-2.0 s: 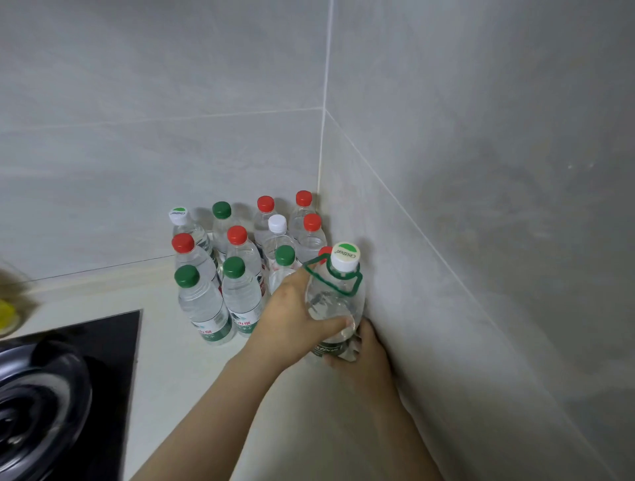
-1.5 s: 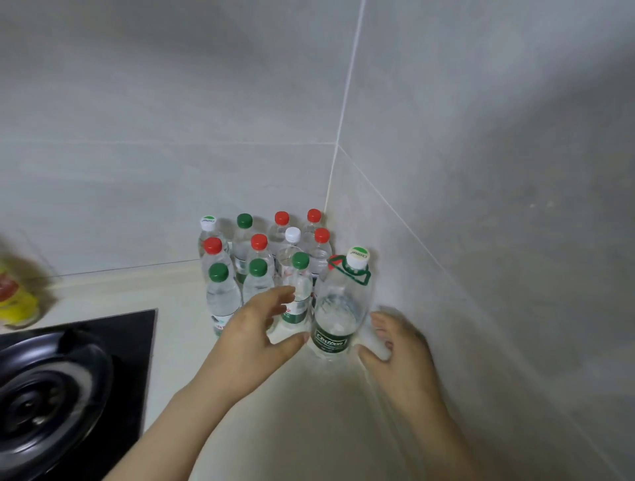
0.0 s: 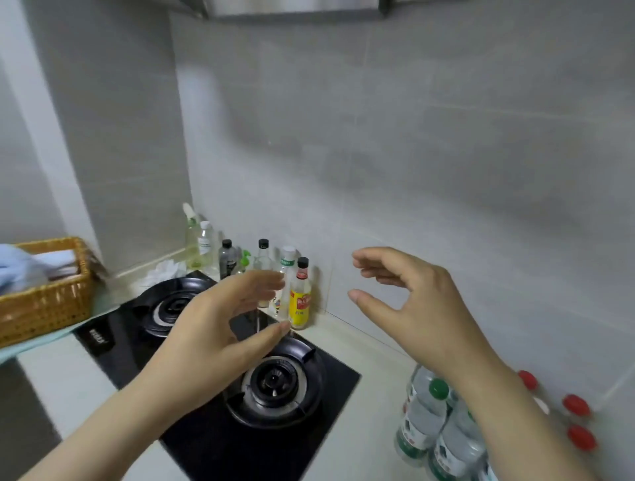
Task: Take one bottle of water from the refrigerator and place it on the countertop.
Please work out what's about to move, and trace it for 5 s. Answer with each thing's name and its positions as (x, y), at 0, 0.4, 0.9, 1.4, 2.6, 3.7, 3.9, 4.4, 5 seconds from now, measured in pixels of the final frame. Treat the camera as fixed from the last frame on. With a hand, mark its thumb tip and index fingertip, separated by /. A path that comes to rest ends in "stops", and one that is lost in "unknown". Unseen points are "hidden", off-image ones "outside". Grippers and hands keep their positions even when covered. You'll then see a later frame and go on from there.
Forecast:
left hand: (292, 326)/(291, 280) outside unknown
right hand: (351, 294)/(351, 258) (86, 283)/(79, 240) outside unknown

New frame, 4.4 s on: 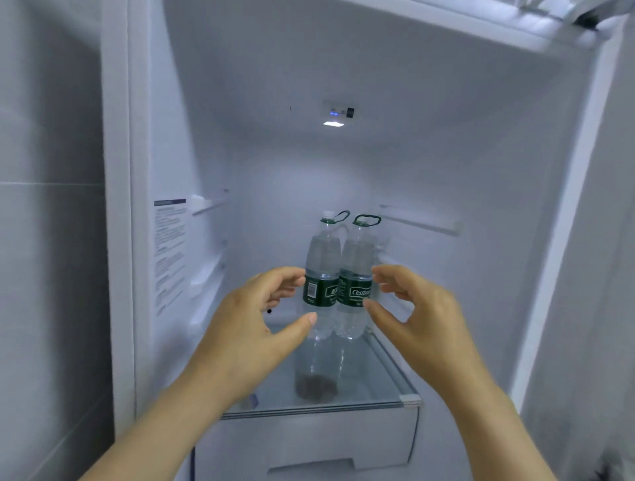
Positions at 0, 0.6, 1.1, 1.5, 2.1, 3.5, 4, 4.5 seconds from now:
large water bottle with green handle: (322, 279) (322, 279) (322, 279) (323, 273) (317, 272) (296, 287) (311, 275) (327, 286)
left hand: (319, 320)/(314, 278) (315, 286)/(311, 261) (323, 273)/(306, 247) (338, 263)/(315, 240) (329, 259)/(314, 240) (315, 281)/(293, 256) (338, 279)/(312, 244) (349, 301)/(318, 248)
right hand: (367, 305)/(371, 275) (353, 286)/(356, 263) (352, 282)/(356, 263) (349, 284)/(352, 266) (328, 301)/(336, 284) (305, 328)/(311, 291) (324, 331)/(333, 284) (342, 366)/(355, 303)

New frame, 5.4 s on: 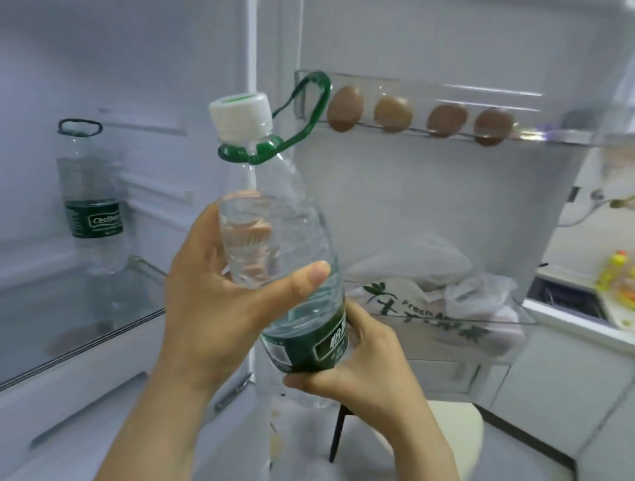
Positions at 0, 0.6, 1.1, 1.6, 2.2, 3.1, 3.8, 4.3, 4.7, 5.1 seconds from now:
large water bottle with green handle: (285, 268) outside outside hidden hidden hidden hidden hidden hidden hidden
left hand: (329, 276)/(280, 209) outside outside unknown
right hand: (293, 389)/(307, 312) outside/(595, 387) outside unknown

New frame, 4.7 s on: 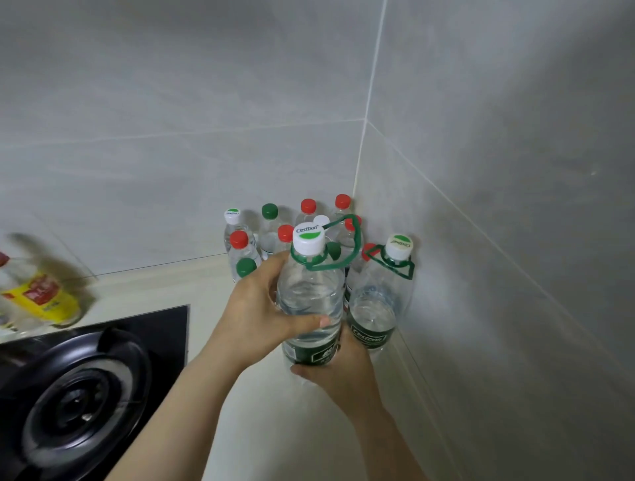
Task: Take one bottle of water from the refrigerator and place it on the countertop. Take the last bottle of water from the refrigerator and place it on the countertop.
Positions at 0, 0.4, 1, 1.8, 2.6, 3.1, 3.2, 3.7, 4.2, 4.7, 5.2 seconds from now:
left hand: (327, 323)/(312, 260) (321, 325)/(313, 269) (323, 320)/(316, 265) (323, 316)/(315, 263) (277, 347)/(267, 302) (164, 386)/(152, 328) (136, 386)/(121, 326) outside unknown
right hand: (293, 372)/(317, 325) (293, 363)/(315, 320) (298, 350)/(318, 313) (295, 350)/(319, 325) (323, 367)/(340, 336) (233, 373)/(236, 321) (203, 365)/(202, 309) outside unknown

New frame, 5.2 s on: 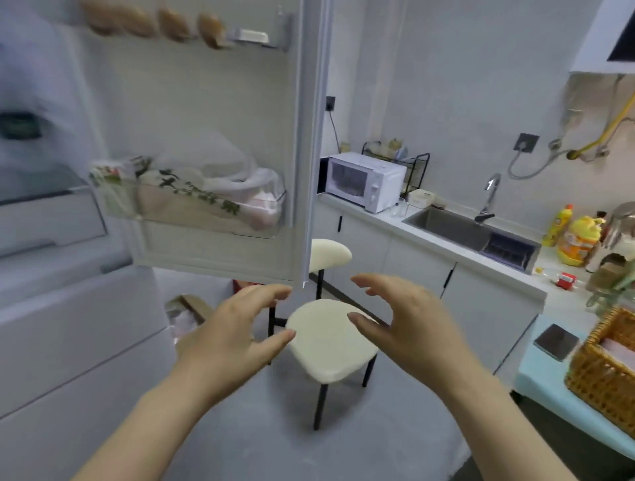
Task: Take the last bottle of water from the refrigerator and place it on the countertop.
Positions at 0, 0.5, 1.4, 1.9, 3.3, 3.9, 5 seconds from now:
large water bottle with green handle: (18, 117) (18, 117) (18, 117) (18, 117) (18, 117) (18, 117) (11, 103)
left hand: (296, 332)/(297, 289) (158, 327)/(153, 285) outside outside outside outside (20, 119)/(1, 97)
right hand: (351, 315)/(350, 278) (213, 288)/(209, 254) outside outside outside (9, 143)/(17, 131) (18, 150)/(33, 133)

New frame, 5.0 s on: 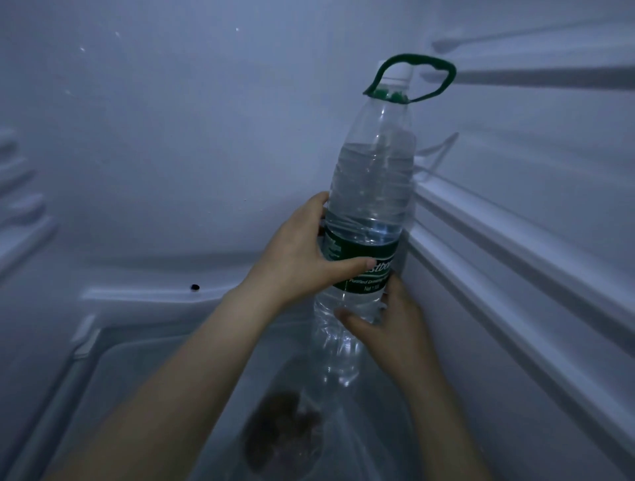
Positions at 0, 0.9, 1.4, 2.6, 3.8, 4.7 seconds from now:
large water bottle with green handle: (365, 213) (330, 228) (324, 253) hidden hidden hidden
left hand: (375, 262)/(349, 197) (359, 299)/(314, 222) (409, 456)/(296, 268) unknown
right hand: (335, 313)/(363, 265) (322, 344)/(349, 283) outside/(354, 351) unknown

